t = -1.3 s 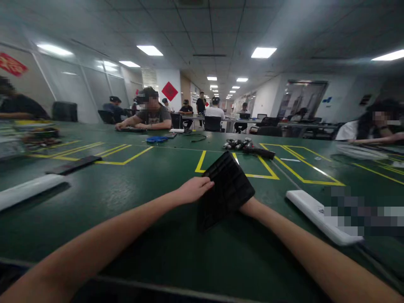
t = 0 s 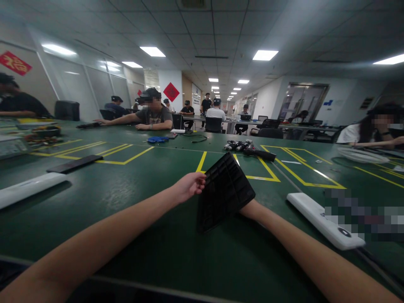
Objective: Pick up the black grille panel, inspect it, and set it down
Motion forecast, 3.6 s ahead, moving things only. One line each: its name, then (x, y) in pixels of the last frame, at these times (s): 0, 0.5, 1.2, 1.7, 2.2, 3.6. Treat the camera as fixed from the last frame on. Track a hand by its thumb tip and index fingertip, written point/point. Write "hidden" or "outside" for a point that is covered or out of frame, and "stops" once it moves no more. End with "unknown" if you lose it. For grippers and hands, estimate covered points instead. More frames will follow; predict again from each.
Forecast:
black grille panel: (226, 191) (215, 170) (154, 166) stops
small black plastic bracket: hidden (234, 179) (253, 178) (259, 180) (259, 180) (254, 178)
left hand: (207, 178)/(206, 179) (203, 173)/(198, 169) (169, 160)/(168, 162) (205, 183)/(210, 177) (221, 203)/(221, 190) (159, 169)/(148, 171)
right hand: (223, 194)/(212, 185) (234, 183)/(228, 175) (246, 177)/(247, 168) (221, 199)/(220, 188) (225, 193)/(223, 183) (253, 181)/(254, 175)

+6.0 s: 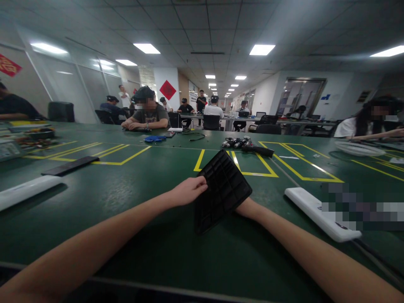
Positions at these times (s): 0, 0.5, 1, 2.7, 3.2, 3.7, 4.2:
black grille panel: (222, 190) (222, 190) (223, 191) (223, 190) (176, 156) (139, 166) (141, 165)
small black plastic bracket: hidden hidden hidden hidden (244, 167) (256, 175) (262, 176)
left hand: (210, 186)/(204, 192) (210, 184)/(204, 191) (210, 184)/(204, 191) (213, 193)/(211, 184) (172, 161)/(165, 164) (149, 159)/(148, 161) (180, 173)/(186, 171)

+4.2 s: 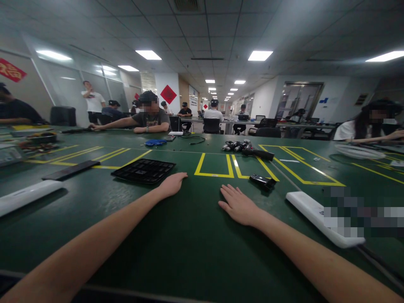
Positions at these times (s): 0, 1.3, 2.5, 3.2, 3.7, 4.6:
black grille panel: (144, 172) (144, 172) (220, 183) (226, 193) stops
small black plastic bracket: (263, 183) (258, 181) (237, 188) hidden hidden hidden
left hand: (182, 180)/(187, 177) (153, 159)/(155, 157) unknown
right hand: (218, 203)/(218, 190) (256, 178)/(259, 174) (229, 196)/(225, 183) (225, 196)/(216, 188) (224, 197)/(215, 190) (227, 197)/(219, 189)

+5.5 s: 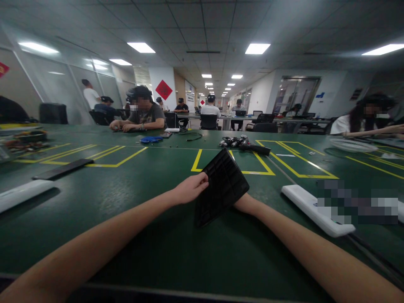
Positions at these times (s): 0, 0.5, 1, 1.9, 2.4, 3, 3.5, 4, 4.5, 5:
black grille panel: (220, 187) (218, 186) (217, 186) (216, 186) (194, 165) (137, 169) (136, 169) (136, 169) (136, 169) hidden
small black plastic bracket: hidden hidden hidden hidden (224, 173) (251, 175) (248, 178) stops
left hand: (208, 182)/(206, 186) (208, 181)/(203, 187) (208, 180)/(202, 189) (205, 185)/(205, 179) (186, 169)/(181, 168) (145, 161)/(142, 164) (185, 175)/(186, 175) unknown
right hand: (219, 191)/(211, 180) (217, 190)/(210, 180) (217, 190)/(208, 181) (216, 190)/(207, 180) (230, 179)/(228, 172) (248, 174)/(258, 172) (220, 189)/(226, 179) (207, 208)/(208, 192) (247, 173)/(251, 164) (251, 177)/(254, 173)

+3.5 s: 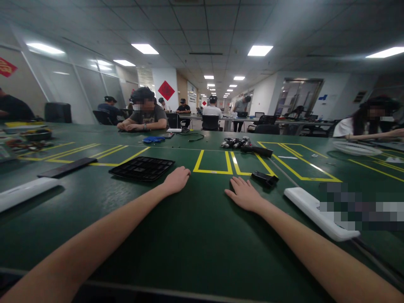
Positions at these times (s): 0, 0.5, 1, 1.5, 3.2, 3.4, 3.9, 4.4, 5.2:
black grille panel: (143, 168) (143, 168) (143, 168) hidden (219, 194) stops
small black plastic bracket: (265, 179) (265, 179) (265, 179) (253, 178) hidden hidden hidden hidden hidden
right hand: (224, 190)/(229, 180) (212, 208)/(212, 193) (250, 174)/(254, 166) (254, 179)/(257, 175) (216, 197)/(211, 181) (217, 197)/(211, 181) (216, 197)/(209, 187) (217, 198)/(210, 187) (218, 197)/(212, 184)

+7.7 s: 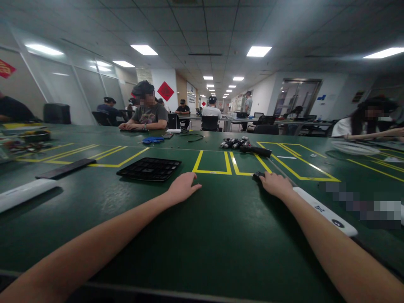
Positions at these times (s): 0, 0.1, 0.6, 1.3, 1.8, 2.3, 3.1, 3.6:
black grille panel: (149, 169) (149, 169) (149, 169) (183, 163) (221, 190) stops
small black plastic bracket: (260, 178) (260, 177) (261, 177) (245, 174) hidden hidden hidden hidden
left hand: (202, 186)/(197, 181) (200, 184)/(197, 184) (162, 157)/(161, 158) (178, 167)/(172, 169) (213, 190)/(212, 183) (197, 183)/(198, 179) (211, 186)/(206, 188) (212, 183)/(207, 186)
right hand: (260, 177)/(265, 178) (261, 177)/(266, 178) (261, 177)/(266, 179) (244, 179)/(242, 171) (223, 196)/(217, 185) (220, 196)/(212, 188) stops

